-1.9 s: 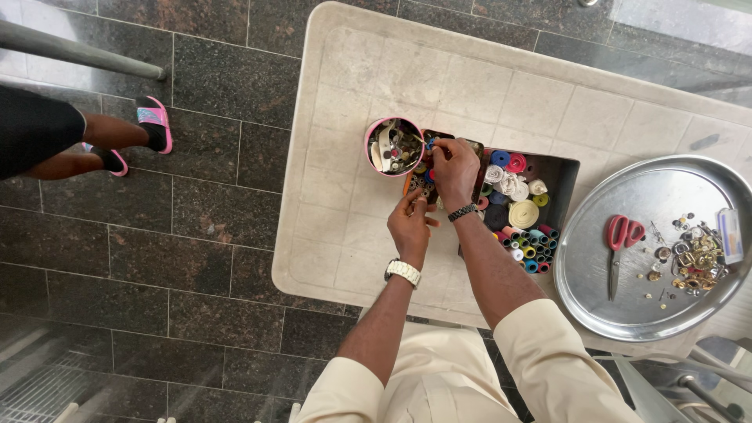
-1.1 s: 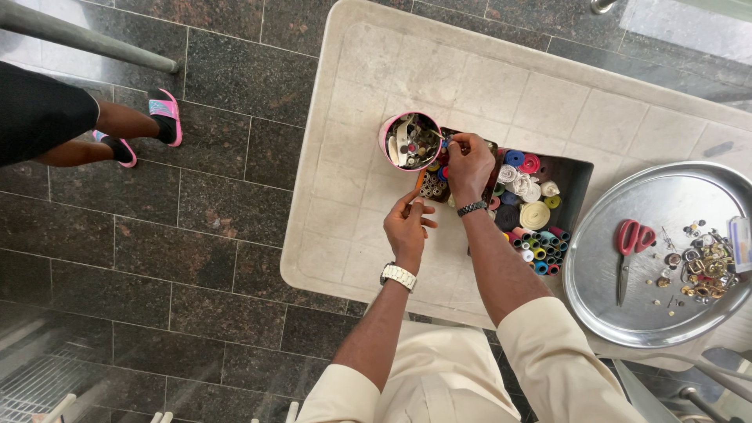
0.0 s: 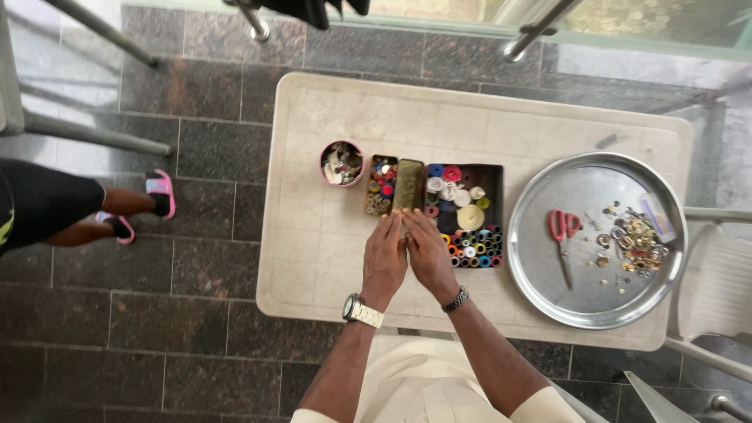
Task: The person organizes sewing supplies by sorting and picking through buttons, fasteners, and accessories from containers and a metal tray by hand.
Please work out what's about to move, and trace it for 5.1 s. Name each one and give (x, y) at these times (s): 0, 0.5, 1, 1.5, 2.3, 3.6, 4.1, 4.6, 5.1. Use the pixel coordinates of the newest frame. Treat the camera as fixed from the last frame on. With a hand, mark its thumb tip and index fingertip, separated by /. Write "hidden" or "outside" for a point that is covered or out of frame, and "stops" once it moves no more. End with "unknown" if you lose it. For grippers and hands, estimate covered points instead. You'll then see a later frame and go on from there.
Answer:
small white button: (591, 263) (591, 263) (591, 263) (591, 263) (591, 263) (591, 263) (591, 263) (604, 276) (618, 290)
left hand: (402, 239)/(397, 213) (462, 289)/(460, 259) (499, 324)/(498, 291) (526, 322)/(536, 289) (612, 340)/(626, 310) (643, 309)/(647, 294) (633, 287)/(634, 274) (629, 277)/(626, 274) (646, 292)/(641, 287)
right hand: (408, 236)/(403, 214) (470, 292)/(467, 265) (512, 332)/(510, 301) (543, 330)/(551, 302) (632, 348)/(645, 322) (667, 316)/(667, 306) (661, 302)/(664, 305) (657, 308)/(664, 310) (674, 313)/(675, 309)

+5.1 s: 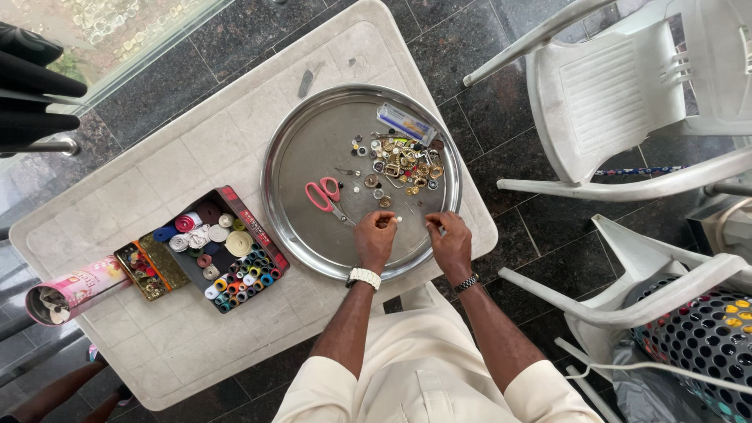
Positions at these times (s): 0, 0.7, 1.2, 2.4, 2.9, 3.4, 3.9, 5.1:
small white button: (398, 219) (418, 220) (410, 224) (346, 247) (337, 245) hidden hidden hidden
left hand: (394, 220)/(391, 216) (417, 221)/(417, 215) (409, 225)/(408, 219) (332, 252)/(332, 243) (323, 256)/(325, 247) (346, 240)/(352, 230) (359, 254)/(366, 246) (351, 284)/(355, 276)
right hand: (428, 224)/(429, 219) (422, 226)/(424, 221) (415, 232)/(413, 225) (343, 150)/(352, 145) (355, 162)/(361, 163) (347, 248)/(345, 240) (364, 266)/(361, 254) (357, 286)/(359, 275)

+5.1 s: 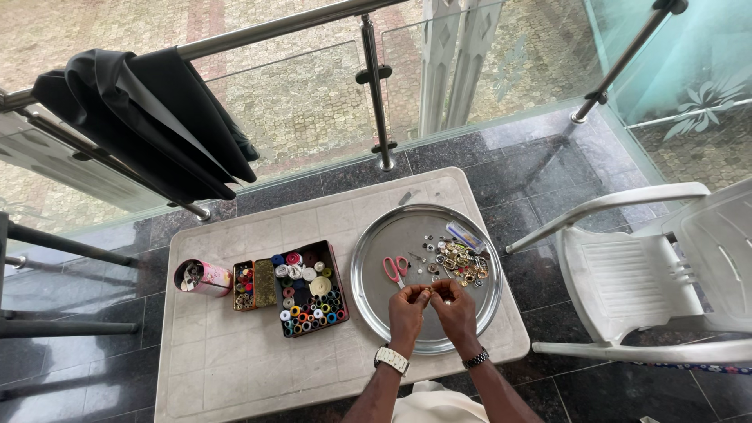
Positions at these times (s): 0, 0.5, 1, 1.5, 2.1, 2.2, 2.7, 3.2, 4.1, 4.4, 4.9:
left hand: (427, 291)/(429, 290) (398, 298)/(403, 295) (339, 315)/(342, 311) (299, 330)/(300, 325) (279, 317)/(281, 310) (277, 315)/(278, 308) (268, 319)/(269, 313) (230, 324)/(234, 321) (197, 312)/(208, 307) (197, 309)/(209, 307) (221, 292)/(227, 289)
right hand: (431, 292)/(433, 287) (404, 300)/(403, 295) (341, 320)/(342, 313) (310, 331)/(311, 323) (293, 317)/(293, 309) (290, 315)/(289, 308) (273, 319)/(272, 313) (233, 324)/(227, 318) (223, 289)/(227, 288) (228, 270)/(233, 269) (239, 264)/(240, 263)

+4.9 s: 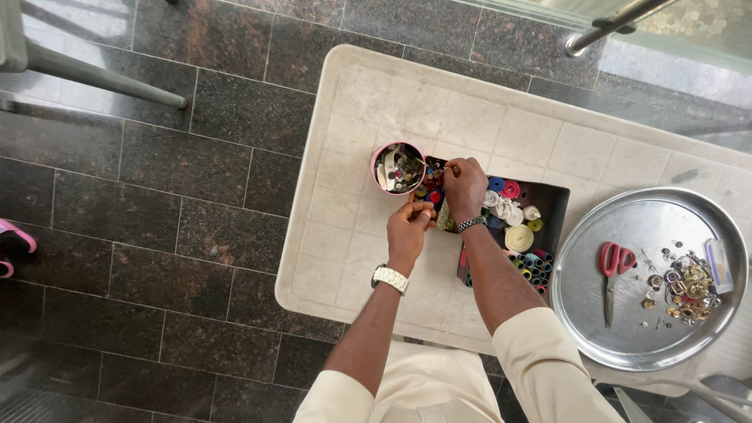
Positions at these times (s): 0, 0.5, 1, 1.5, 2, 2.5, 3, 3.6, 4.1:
left hand: (428, 211)/(433, 207) (436, 194)/(437, 191) (441, 187)/(438, 184) (443, 187)/(440, 182) (444, 223)/(444, 213) (440, 227)/(439, 217) (441, 231)/(441, 220) (477, 260)/(474, 233) (536, 310)/(535, 281)
right hand: (449, 168)/(450, 167) (449, 166)/(449, 163) (463, 173)/(460, 166) (456, 173)/(451, 161) (451, 171)/(451, 162) (443, 170)/(446, 167) (454, 168)/(455, 166) (484, 260)/(481, 236) (551, 320)/(549, 291)

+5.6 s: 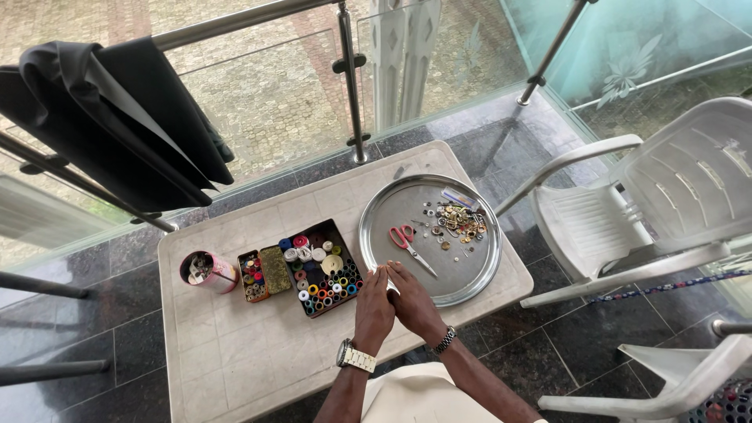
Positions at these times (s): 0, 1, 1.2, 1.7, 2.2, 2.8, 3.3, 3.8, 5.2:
small white button: (455, 258) (455, 258) (455, 258) (455, 258) (455, 258) (461, 251) (456, 245) hidden (444, 237)
left hand: (385, 296)/(382, 268) (449, 273)/(447, 252) (466, 269)/(465, 248) (487, 262)/(484, 246) (467, 253)/(458, 239) (465, 248)/(462, 242) (458, 239)/(455, 238) (459, 224)/(457, 221) (447, 228)/(444, 227)
right hand: (391, 293)/(386, 268) (456, 270)/(453, 248) (475, 266)/(471, 246) (494, 252)/(491, 240) (504, 242)/(502, 239) (478, 247)/(476, 247) (473, 240)/(471, 238) (459, 235)/(454, 239) (452, 213)/(451, 214)

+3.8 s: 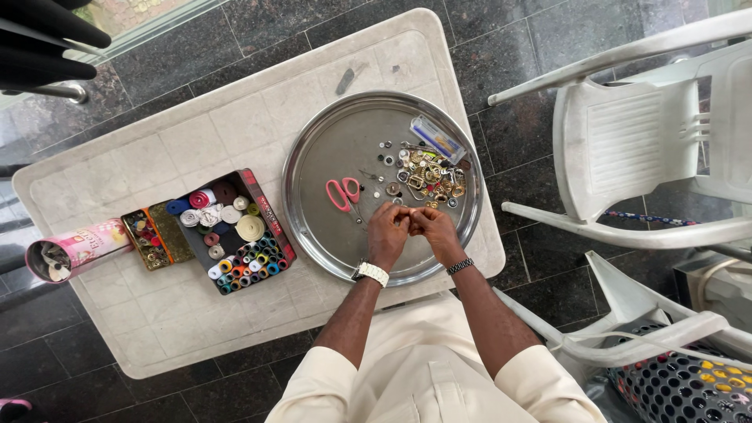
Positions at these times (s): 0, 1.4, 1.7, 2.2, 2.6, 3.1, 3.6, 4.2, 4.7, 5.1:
small white button: hidden (385, 231) (377, 237) (366, 248) (364, 253) (380, 249) hidden hidden hidden hidden
left hand: (410, 216)/(408, 211) (385, 233)/(382, 228) (375, 239)/(374, 234) (362, 251)/(360, 245) (361, 257)/(360, 250) (378, 256)/(376, 253) (415, 271)/(418, 263) (399, 296)/(402, 289) (343, 355)/(346, 351) (280, 391)/(286, 385)
right hand: (415, 211)/(408, 214) (414, 174)/(413, 171) (406, 175)/(404, 172) (386, 180)/(384, 176) (381, 181)/(383, 177) (406, 209)/(410, 210) (426, 258)/(425, 252) (410, 287)/(404, 275) (357, 332)/(353, 324) (298, 374)/(293, 362)

